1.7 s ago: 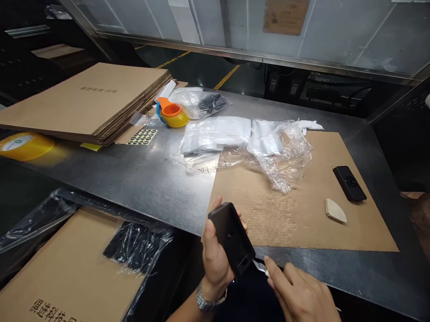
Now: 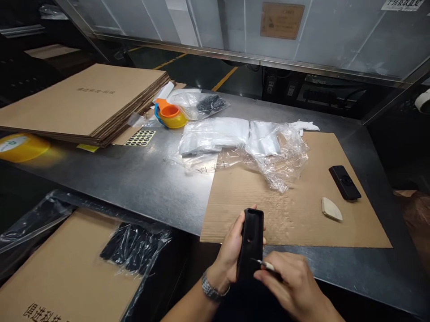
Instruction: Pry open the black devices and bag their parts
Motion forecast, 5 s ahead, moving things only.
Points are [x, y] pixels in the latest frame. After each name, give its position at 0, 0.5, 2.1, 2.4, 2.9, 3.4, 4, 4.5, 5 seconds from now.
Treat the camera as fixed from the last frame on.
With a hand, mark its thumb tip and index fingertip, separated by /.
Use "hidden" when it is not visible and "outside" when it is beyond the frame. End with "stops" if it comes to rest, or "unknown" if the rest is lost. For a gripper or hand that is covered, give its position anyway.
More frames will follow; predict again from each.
black plastic device shell: [251, 245] [256, 250] [257, 266] [254, 274] [258, 262] [255, 251] [254, 267] stops
metal utility knife: [267, 266] [262, 260] [280, 232] [286, 236] [292, 242] [291, 273] [268, 256] [267, 255] [267, 246]
left hand: [245, 210]/[254, 205] [253, 217]/[264, 215] [248, 230]/[256, 223] [252, 232]/[273, 243] [254, 231]/[270, 240] [244, 229]/[245, 216] [249, 248]/[246, 226] stops
right hand: [260, 271]/[269, 281] [251, 272]/[263, 273] [263, 236]/[266, 234] [270, 227]/[270, 240] [277, 238]/[272, 237] [291, 294]/[271, 254] [273, 264]/[264, 249] [272, 263]/[264, 248] [273, 253]/[266, 248]

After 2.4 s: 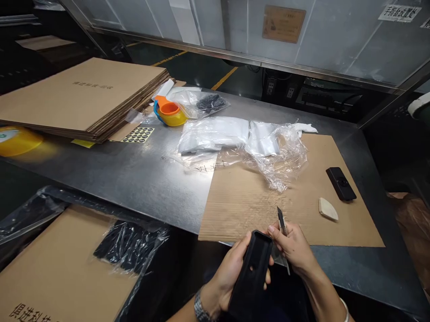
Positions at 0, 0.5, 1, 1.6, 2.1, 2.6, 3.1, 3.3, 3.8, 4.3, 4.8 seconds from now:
black plastic device shell: [252, 271] [255, 250] [249, 241] [254, 252] [257, 245] [258, 243] [260, 246] [260, 248] [262, 250] [261, 252] [264, 248]
metal utility knife: [284, 234] [289, 238] [288, 267] [267, 251] [266, 249] [266, 241] [267, 248] [267, 249] [267, 248] [278, 246] [274, 242]
left hand: [250, 230]/[271, 242] [253, 229]/[268, 238] [243, 226]/[244, 214] [248, 246]/[245, 225] [251, 246]/[246, 225] [250, 248]/[246, 226] [252, 249]/[247, 229] [251, 252]/[248, 230] [252, 254]/[248, 231] [252, 254]/[250, 232] [255, 261]/[249, 233]
right hand: [268, 226]/[268, 239] [275, 236]/[270, 235] [289, 290]/[270, 251] [271, 261]/[262, 247] [270, 260]/[262, 246] [271, 251]/[264, 246] [270, 258]/[261, 246] [271, 258]/[262, 247] [269, 254]/[262, 243] [263, 252]/[263, 258] [258, 249]/[265, 260]

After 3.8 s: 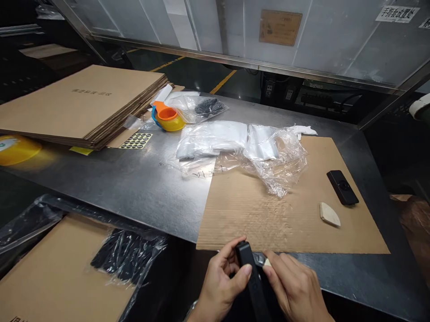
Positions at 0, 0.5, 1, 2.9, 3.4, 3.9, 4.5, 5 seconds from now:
black plastic device shell: [253, 281] [254, 282] [254, 284] [258, 175] [258, 175] [258, 175] [258, 175] hidden
metal utility knife: [265, 262] [277, 261] [272, 257] [310, 207] stops
small clear plastic bag: hidden hidden hidden hidden [264, 158] [265, 172] [281, 190] [245, 191]
right hand: [269, 266]/[262, 253] [262, 264]/[262, 269] [257, 261]/[265, 273] [273, 158]/[272, 159] [269, 161]/[271, 161] [271, 168]/[272, 172] [272, 192]/[275, 198] unknown

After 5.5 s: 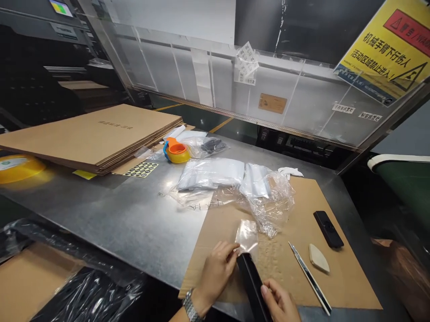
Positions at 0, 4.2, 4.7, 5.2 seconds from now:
black plastic device shell: [329, 229] [329, 229] [296, 245] [258, 264]

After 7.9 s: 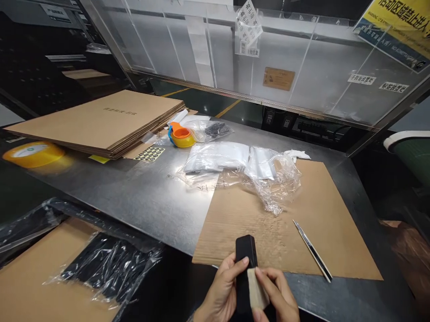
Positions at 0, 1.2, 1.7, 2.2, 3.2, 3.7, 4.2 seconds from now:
black plastic device shell: [246, 276] [250, 290] [245, 277] [242, 268] [252, 289] [251, 291] [238, 283]
beige wedge sponge: [257, 289] [265, 262] [241, 306] [261, 276] [289, 231] stops
left hand: [250, 257]/[251, 252] [239, 267]/[257, 260] [234, 245]/[255, 256] [236, 243]/[248, 256] [255, 296]/[253, 251] unknown
right hand: [262, 306]/[258, 271] [271, 272]/[259, 248] [241, 308]/[237, 290] unknown

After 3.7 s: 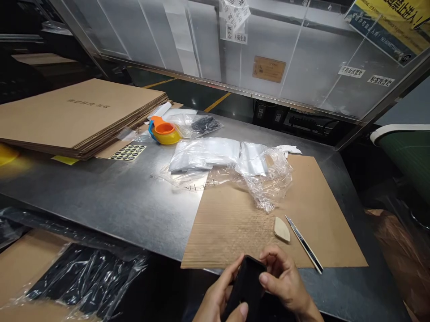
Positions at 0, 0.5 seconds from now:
black plastic device shell: [245, 290] [232, 283]
right hand: [262, 280]/[262, 266] [281, 245]/[279, 240]

